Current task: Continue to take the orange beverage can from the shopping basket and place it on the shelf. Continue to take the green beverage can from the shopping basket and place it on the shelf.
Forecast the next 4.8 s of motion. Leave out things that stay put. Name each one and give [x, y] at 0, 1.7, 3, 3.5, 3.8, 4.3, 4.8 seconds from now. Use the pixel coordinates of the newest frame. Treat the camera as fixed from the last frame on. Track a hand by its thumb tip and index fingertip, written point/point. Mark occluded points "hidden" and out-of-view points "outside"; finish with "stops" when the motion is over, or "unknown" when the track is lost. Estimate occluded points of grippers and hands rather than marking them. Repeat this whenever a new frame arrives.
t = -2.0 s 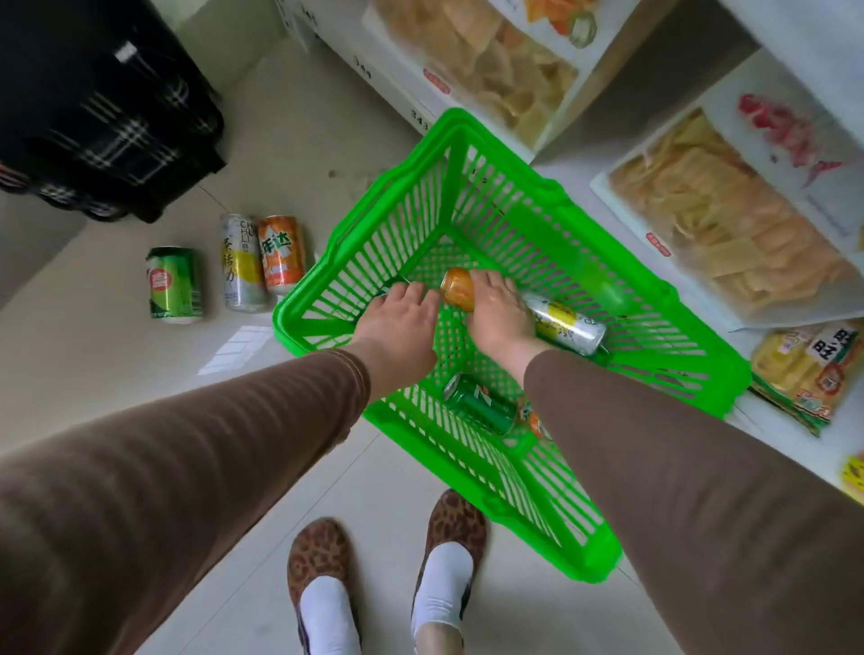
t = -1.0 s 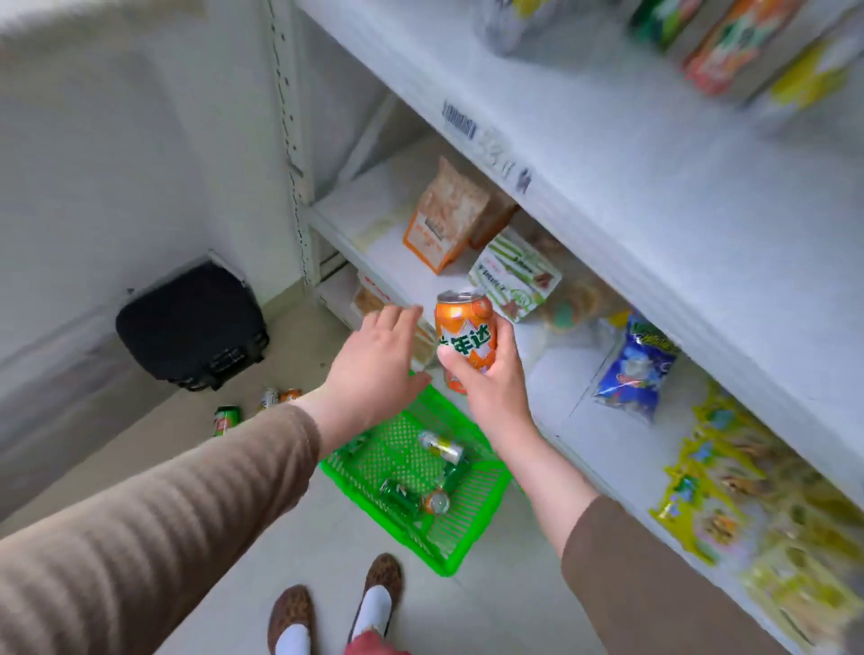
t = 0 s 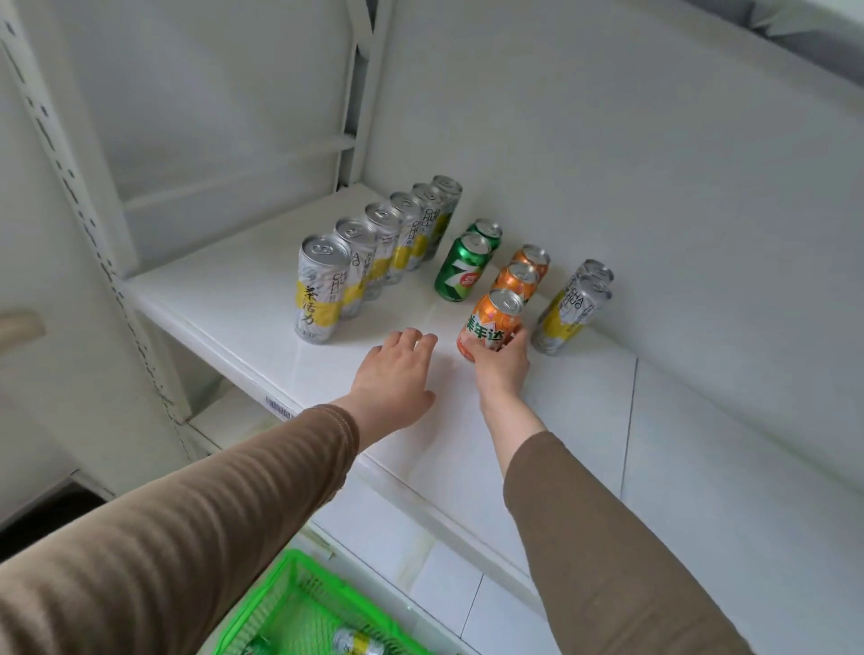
green 7UP can: hidden hidden [269, 643] [269, 590] [314, 546] [437, 369] [435, 300]
left hand: [433, 388]/[432, 332] outside/[210, 619] outside/[244, 636] outside/[214, 573] [226, 641]/[232, 523] [377, 436]/[373, 354] [393, 376]/[389, 310]
right hand: [459, 336]/[498, 327] outside/[279, 616] [250, 648]/outside [232, 619]/[275, 584] [268, 583]/[311, 522] [406, 379]/[459, 353] [400, 314]/[451, 302]

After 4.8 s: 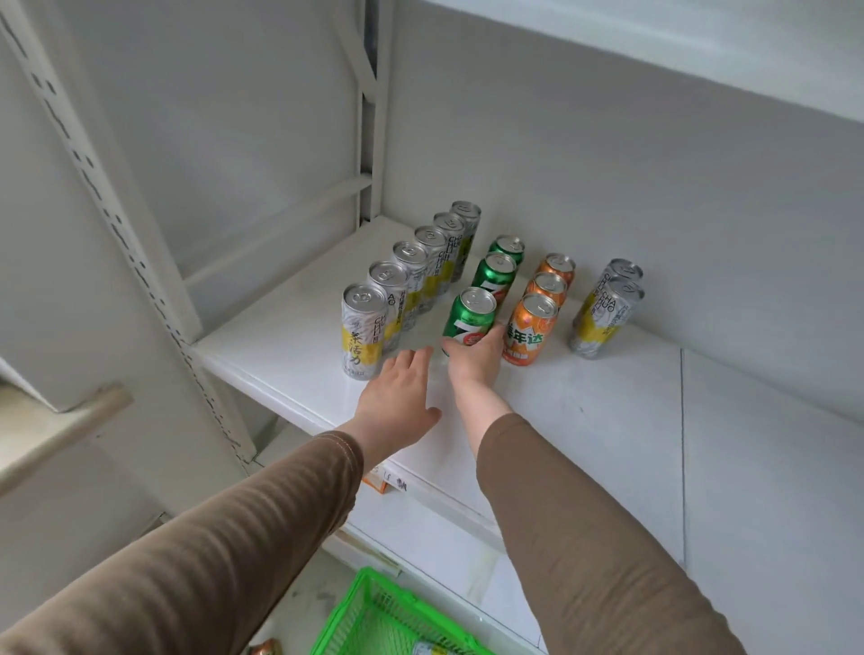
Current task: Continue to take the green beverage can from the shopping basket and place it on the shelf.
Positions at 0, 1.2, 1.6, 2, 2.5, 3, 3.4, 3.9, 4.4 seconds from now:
green 7UP can: [468, 321] [477, 298] stops
green 7UP can: outside outside outside outside outside outside outside [445, 456] [455, 359]
left hand: [440, 404]/[427, 341] [388, 474]/[378, 412] outside/[351, 598] outside outside outside outside/[336, 641] [387, 526]/[369, 440] [415, 444]/[405, 375]
right hand: [437, 341]/[484, 321] [424, 459]/[444, 413] outside/[395, 607] outside outside outside outside/[399, 648] [414, 465]/[454, 426] [423, 379]/[489, 350]

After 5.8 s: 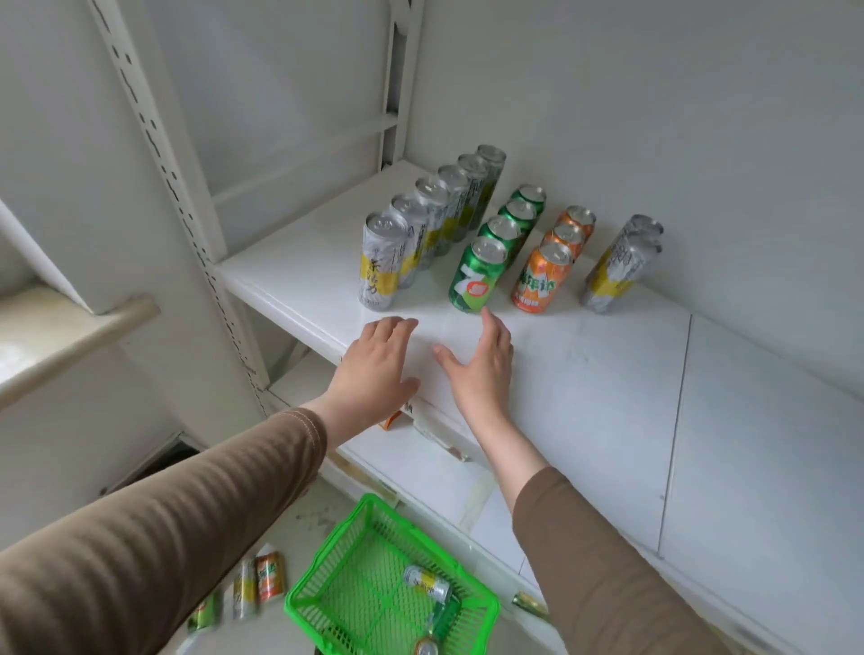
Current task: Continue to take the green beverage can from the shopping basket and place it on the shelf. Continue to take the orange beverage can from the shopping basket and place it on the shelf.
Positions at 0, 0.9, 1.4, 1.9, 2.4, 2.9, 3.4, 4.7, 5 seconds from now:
orange soda can: [427, 647] [427, 647] [416, 651] [408, 598] [441, 536] [533, 369] [519, 324] [528, 297] [530, 297]
left hand: [415, 378]/[411, 318] outside/[373, 604] outside/[391, 626] [379, 642]/[373, 591] [386, 576]/[373, 487] [460, 434]/[455, 356] [467, 398]/[464, 334] [475, 375]/[473, 316] [467, 385]/[464, 325]
right hand: [435, 347]/[484, 314] [423, 638]/[430, 601] outside/[416, 638] [405, 618]/[419, 583] [433, 557]/[461, 495] [510, 350]/[545, 334] [505, 352]/[555, 329] [498, 319]/[534, 307] [501, 321]/[538, 310]

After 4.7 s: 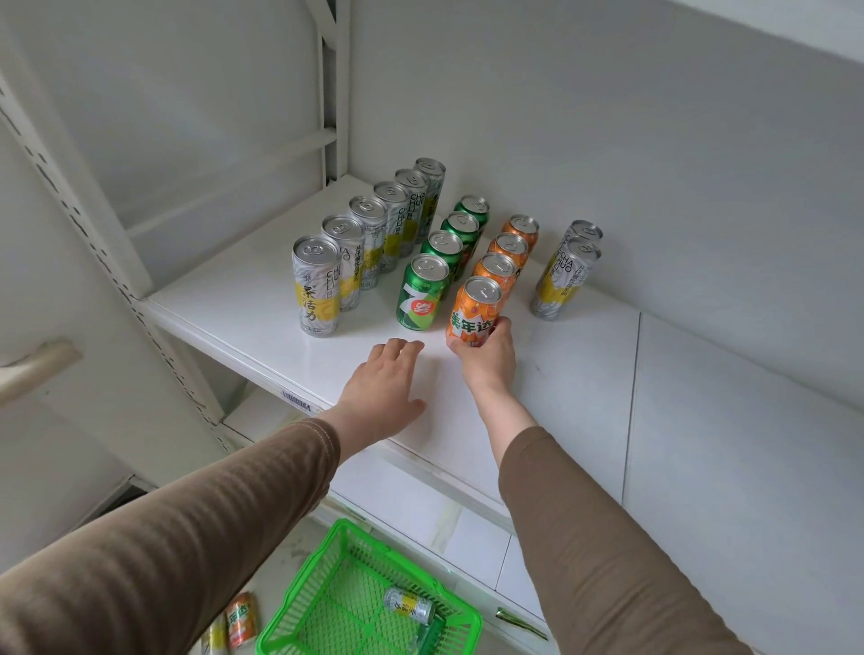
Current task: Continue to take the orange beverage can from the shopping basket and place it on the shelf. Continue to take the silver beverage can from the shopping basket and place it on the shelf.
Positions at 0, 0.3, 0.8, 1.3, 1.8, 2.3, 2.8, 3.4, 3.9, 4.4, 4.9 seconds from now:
slim silver and yellow can: [408, 604] [408, 604] [408, 604] [408, 604] [408, 604] [396, 605] [362, 600] [526, 548] [574, 374] [560, 358] [555, 306]
left hand: [424, 398]/[419, 337] [416, 410]/[409, 347] [381, 488]/[373, 424] outside/[335, 606] outside/[368, 632] outside/[364, 626] outside/[331, 603] [457, 602]/[438, 502] [535, 443]/[507, 375] [533, 418]/[504, 359] [539, 391]/[515, 336]
right hand: [447, 337]/[483, 321] [451, 338]/[487, 324] [428, 435]/[467, 384] [400, 630]/[405, 583] [419, 631]/[415, 610] [411, 605]/[402, 583] [362, 624]/[380, 583] [507, 545]/[559, 475] [568, 380]/[573, 320] [525, 400]/[562, 359] [530, 342]/[555, 322]

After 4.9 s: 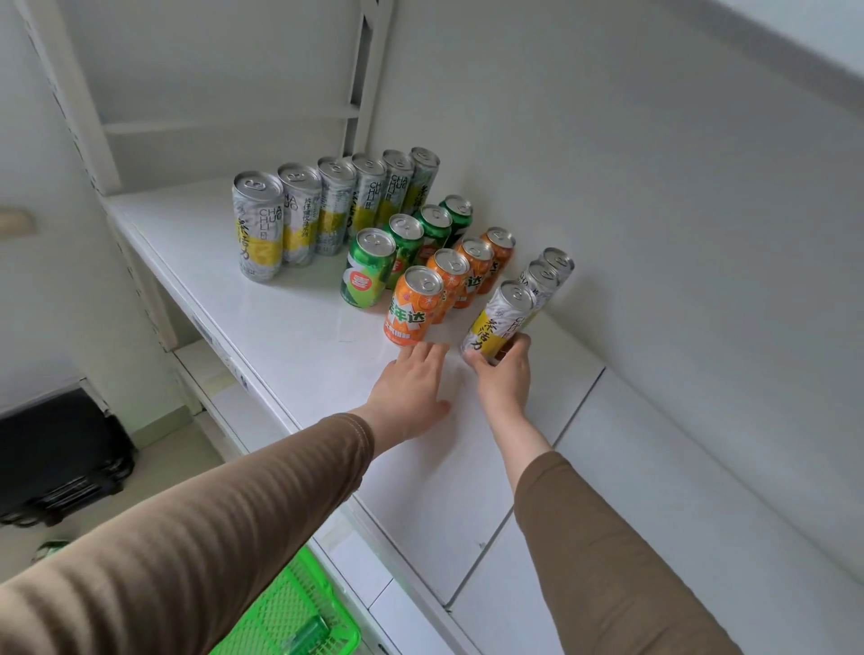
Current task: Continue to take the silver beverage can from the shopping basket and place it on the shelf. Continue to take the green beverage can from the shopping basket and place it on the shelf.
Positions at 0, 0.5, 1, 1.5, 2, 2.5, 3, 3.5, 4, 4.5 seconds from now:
green 7UP can: [308, 636] [308, 636] [308, 636] [308, 636] [308, 629] [273, 611] [220, 513] [329, 337] [350, 314] [364, 312]
left hand: [448, 401]/[443, 339] [403, 420]/[405, 353] [143, 547]/[180, 459] outside/[191, 594] [215, 639]/[242, 597] [203, 626]/[225, 580] [104, 563]/[141, 483] [185, 389]/[203, 303] [213, 353]/[226, 274] [235, 355]/[249, 281]
right hand: [464, 354]/[498, 342] [448, 373]/[506, 348] [208, 533]/[242, 474] outside/[267, 643] [291, 633]/[323, 616] [241, 626]/[277, 601] [124, 559]/[188, 495] [246, 366]/[302, 316] [277, 306]/[342, 262] [280, 301]/[341, 281]

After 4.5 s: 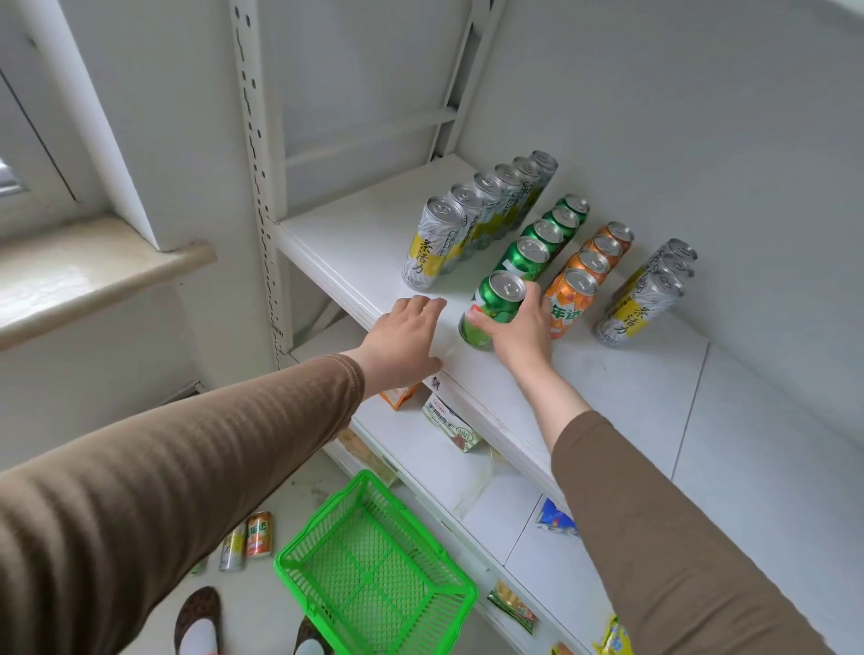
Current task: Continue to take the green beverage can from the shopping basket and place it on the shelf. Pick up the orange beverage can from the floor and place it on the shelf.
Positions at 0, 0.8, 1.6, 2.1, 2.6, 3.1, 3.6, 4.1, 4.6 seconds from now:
orange soda can: [258, 533] [258, 533] [258, 533] [258, 533] [257, 527] [279, 481] [375, 403] [537, 352] [546, 328]
left hand: [440, 361]/[440, 295] [427, 358]/[429, 295] [130, 509]/[146, 441] [195, 565]/[204, 523] [218, 551]/[226, 517] [229, 516]/[237, 473] [294, 460]/[318, 379] [481, 402]/[494, 332] [494, 391]/[507, 329]
right hand: [468, 311]/[513, 289] [485, 321]/[511, 249] [221, 489]/[248, 447] [232, 548]/[253, 532] [245, 540]/[269, 527] [260, 494]/[290, 478] [332, 412]/[398, 392] [503, 361]/[553, 347] [515, 339]/[566, 326]

